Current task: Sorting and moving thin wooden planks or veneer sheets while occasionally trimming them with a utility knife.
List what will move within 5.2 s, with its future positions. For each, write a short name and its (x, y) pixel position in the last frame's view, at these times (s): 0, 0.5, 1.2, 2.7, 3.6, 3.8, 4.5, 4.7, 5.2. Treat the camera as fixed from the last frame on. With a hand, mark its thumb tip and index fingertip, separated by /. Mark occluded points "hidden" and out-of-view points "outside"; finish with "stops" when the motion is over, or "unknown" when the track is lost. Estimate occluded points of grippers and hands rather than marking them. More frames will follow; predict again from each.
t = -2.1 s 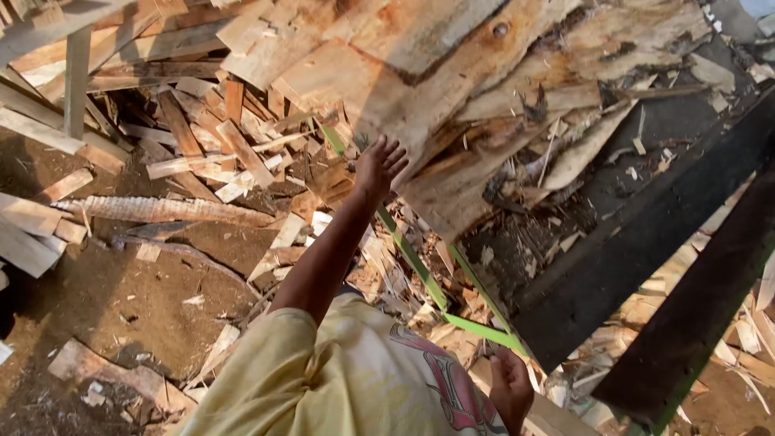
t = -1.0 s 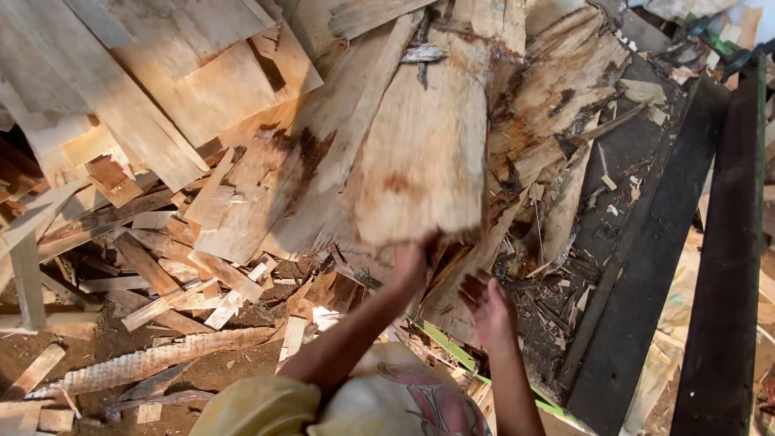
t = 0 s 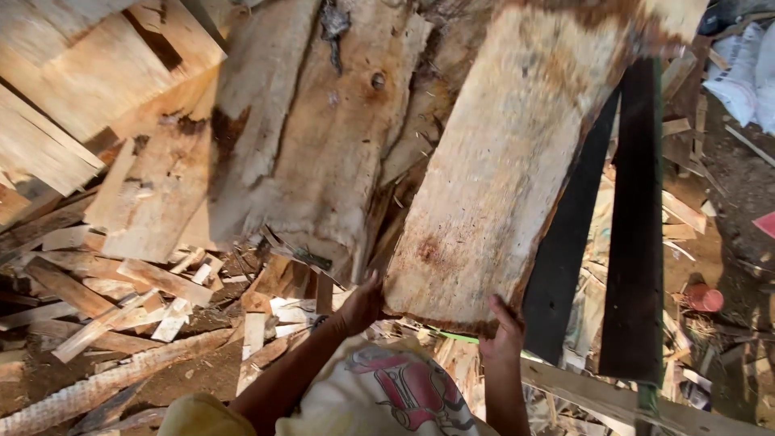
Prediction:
pale veneer sheet with a reddish-brown knot: (509, 163) (490, 250) (514, 223) (501, 239) (458, 219) (455, 222) (513, 208) (547, 212) (559, 210)
long green and black cutter blade with handle: (636, 206) (636, 206) (658, 249) (658, 255) (654, 261) (615, 255) (672, 272) (670, 268) (686, 275)
left hand: (372, 280)/(382, 293) (418, 332)/(430, 323) (407, 314)/(414, 301) (416, 326)/(416, 308) (349, 250)/(351, 234) (342, 255)/(340, 239) (421, 292)/(423, 280) (470, 289)/(473, 276) (485, 272)/(485, 259)
right hand: (498, 305)/(497, 297) (508, 344)/(510, 333) outside/(607, 418) (616, 434)/(622, 415) outside/(621, 414) (548, 411)/(560, 401) (605, 435)/(611, 425) (609, 434)/(614, 423) outside/(624, 427)

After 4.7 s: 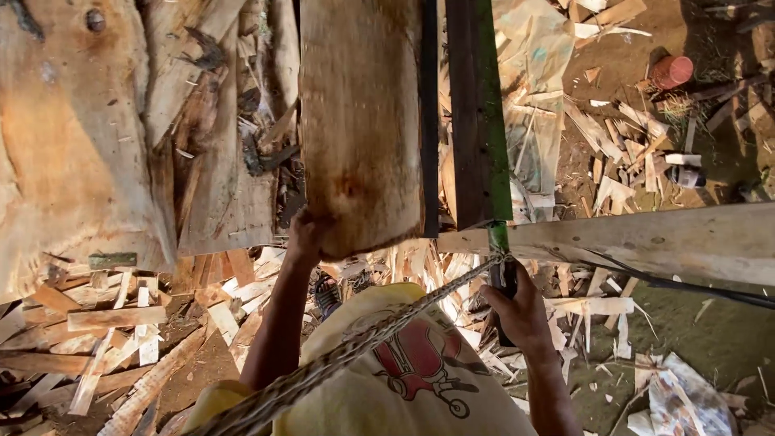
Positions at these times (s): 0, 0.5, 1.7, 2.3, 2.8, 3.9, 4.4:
pale veneer sheet with a reddish-brown knot: (362, 103) (397, 88) (383, 87) (334, 125) (350, 128) (385, 116) (395, 99)
long green and black cutter blade with handle: (477, 99) (493, 98) (471, 111) (468, 98) (468, 98) (475, 116) (476, 109)
left hand: (333, 218)/(335, 204) (364, 187)/(362, 174) (353, 179)/(351, 176) (302, 241)/(310, 238) (344, 225)/(348, 212) (355, 209)/(354, 199) (360, 172)/(361, 170)
right hand: (486, 287)/(495, 273) (495, 286)/(504, 272) (466, 280)/(480, 272) (495, 263)/(466, 266) (395, 261)/(400, 267) (493, 294)/(508, 278) (486, 287)/(494, 280)

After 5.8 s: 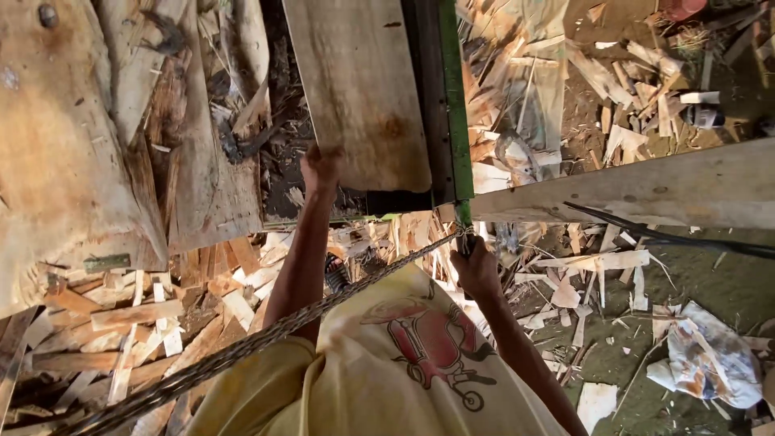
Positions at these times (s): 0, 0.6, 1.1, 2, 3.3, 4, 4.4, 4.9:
pale veneer sheet with a reddish-brown knot: (357, 73) (360, 67) (197, 82) (172, 133) (236, 129) (237, 121) (242, 118) (241, 125)
long green and black cutter blade with handle: (441, 87) (451, 85) (453, 88) (442, 80) (464, 105) (454, 111) (452, 109) (461, 89)
left hand: (336, 151)/(339, 147) (344, 124)/(348, 135) (250, 147)/(239, 142) (261, 197)/(278, 203) (297, 158)/(292, 162) (303, 150)/(296, 160) stops
right hand: (455, 251)/(468, 246) (463, 251)/(477, 246) (465, 254)/(480, 249) (373, 245)/(369, 232) (477, 259)/(488, 251) (470, 249)/(488, 235) (469, 249)/(489, 235) (484, 259)/(500, 239)

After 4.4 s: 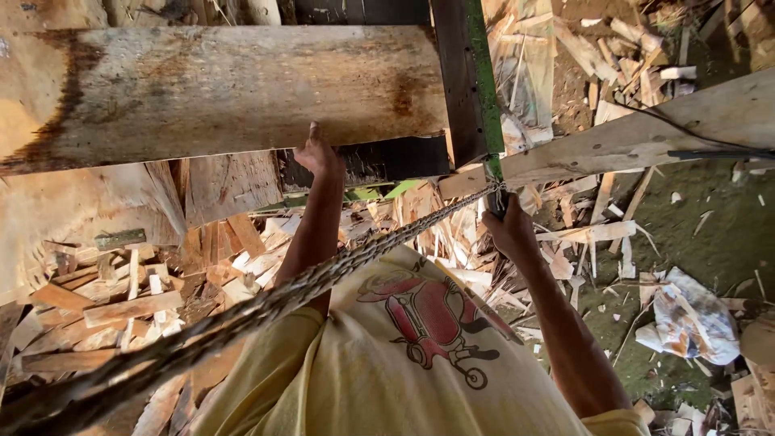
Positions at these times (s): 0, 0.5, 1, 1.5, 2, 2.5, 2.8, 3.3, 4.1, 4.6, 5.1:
pale veneer sheet with a reddish-brown knot: (248, 91) (247, 99) (233, 95) (322, 103) (334, 113) (301, 72) (257, 125) (282, 147) (220, 136) (227, 90) (229, 95)
long green and black cutter blade with handle: (466, 73) (477, 51) (478, 52) (453, 29) (465, 34) (468, 38) (475, 44) (475, 44) (475, 44) (470, 74) (462, 72)
left hand: (312, 123)/(304, 132) (314, 129)/(305, 135) (307, 132)/(309, 130) (270, 147)/(252, 128) (375, 221)/(365, 177) (276, 191)/(292, 155) (211, 242)/(197, 203) (100, 221)/(55, 196) (245, 175)/(227, 169) (249, 134)/(245, 146) (251, 127)/(242, 127)
right hand: (486, 213)/(503, 199) (503, 220)/(516, 201) (499, 220)/(507, 217) (482, 214)/(491, 217) (488, 214)/(498, 212) (484, 214)/(514, 191) (410, 225)/(423, 190) (328, 155)/(316, 147) (452, 216)/(446, 201) (488, 220)/(499, 209) (483, 223)/(498, 205)

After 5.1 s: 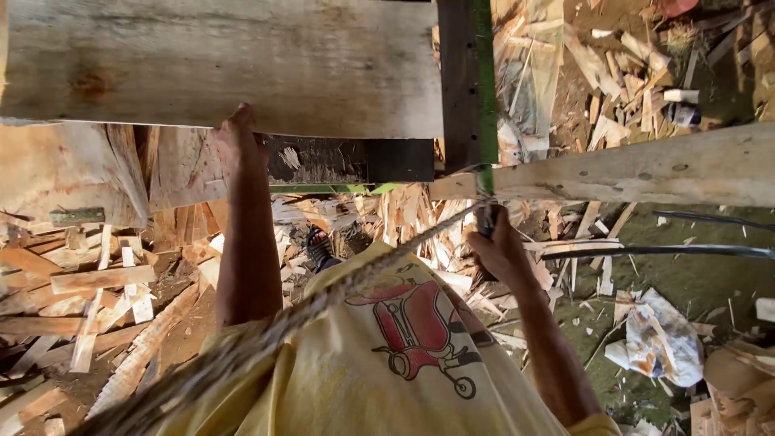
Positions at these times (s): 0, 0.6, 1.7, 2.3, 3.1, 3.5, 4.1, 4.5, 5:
pale veneer sheet with a reddish-brown knot: (224, 67) (260, 94) (328, 68) (344, 67) (345, 82) (343, 78) (319, 69) (221, 91) (259, 74)
long green and black cutter blade with handle: (467, 75) (458, 78) (479, 57) (479, 57) (479, 57) (479, 57) (479, 57) (479, 57) (507, 87)
left hand: (245, 102)/(236, 101) (251, 111)/(247, 120) (285, 165)/(257, 151) (288, 160)/(281, 158) (296, 171)/(300, 160) (285, 172)/(294, 151) (236, 116)/(272, 80) (243, 139)/(237, 132) (281, 127)/(260, 120)
right hand: (470, 234)/(489, 216) (439, 245)/(450, 235) (417, 211)/(447, 197) (434, 214)/(439, 212) (405, 219)/(414, 194) (400, 218)/(425, 183) (411, 202)/(416, 182) (427, 177)/(426, 172) (492, 240)/(501, 234)

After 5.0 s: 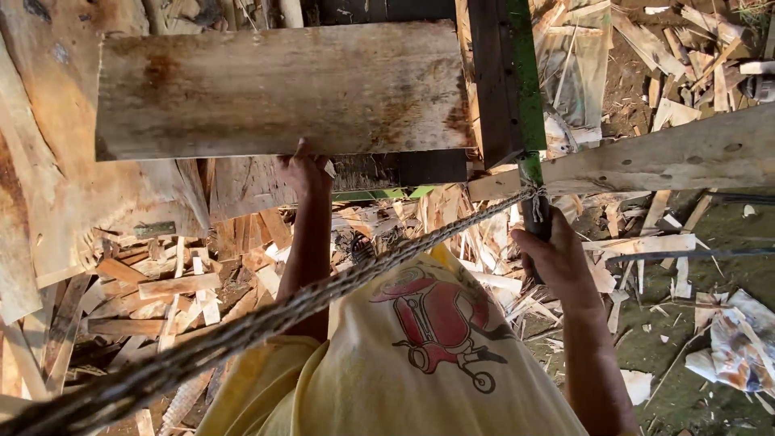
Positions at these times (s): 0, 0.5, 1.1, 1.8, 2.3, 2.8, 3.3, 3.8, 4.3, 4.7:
pale veneer sheet with a reddish-brown knot: (281, 91) (290, 91) (285, 89) (280, 111) (248, 146) outside hidden hidden hidden hidden
long green and black cutter blade with handle: (506, 73) (487, 70) (467, 72) (470, 22) outside stops
left hand: (303, 138)/(284, 133) (312, 138)/(292, 133) (310, 139)/(292, 138) (326, 170)/(318, 167) (306, 199)/(300, 196) outside (275, 212)/(279, 204) (240, 224)/(240, 219) (201, 250)/(207, 243) (146, 257)/(148, 256)
right hand: (513, 231)/(523, 226) (499, 229)/(518, 210) (478, 239)/(485, 236) (513, 219)/(511, 216) (524, 210)/(513, 210) (453, 214)/(444, 215) (356, 254)/(351, 251) (414, 210)/(409, 214) (365, 230)/(365, 232) (261, 208)/(262, 199)

